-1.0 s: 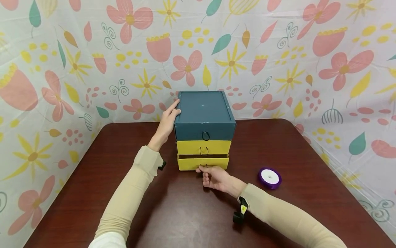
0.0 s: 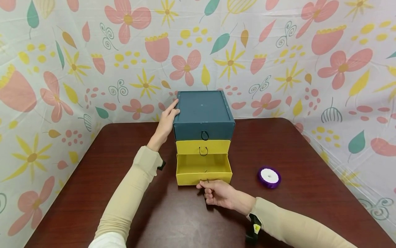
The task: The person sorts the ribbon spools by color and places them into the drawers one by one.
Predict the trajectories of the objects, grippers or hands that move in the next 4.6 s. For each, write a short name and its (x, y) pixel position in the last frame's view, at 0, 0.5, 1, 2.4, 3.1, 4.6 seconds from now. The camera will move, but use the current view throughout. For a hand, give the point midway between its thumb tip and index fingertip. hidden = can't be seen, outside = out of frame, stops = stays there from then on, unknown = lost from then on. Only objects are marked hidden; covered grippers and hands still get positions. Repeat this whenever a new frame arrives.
purple ribbon spool: (269, 177) (269, 177) (269, 177) (263, 175) (242, 164) (204, 167)
right hand: (205, 185) (206, 189) (207, 195) (261, 172) (240, 161) (205, 167)

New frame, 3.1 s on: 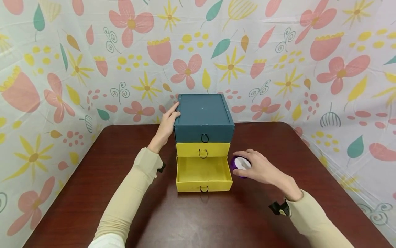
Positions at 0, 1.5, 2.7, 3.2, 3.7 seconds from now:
yellow bottom drawer with black loop handle: (204, 185) (204, 185) (204, 185) (204, 183) (204, 176)
purple ribbon spool: (242, 166) (204, 169) stops
right hand: (240, 164) (205, 169) (205, 198) (205, 191) (205, 183)

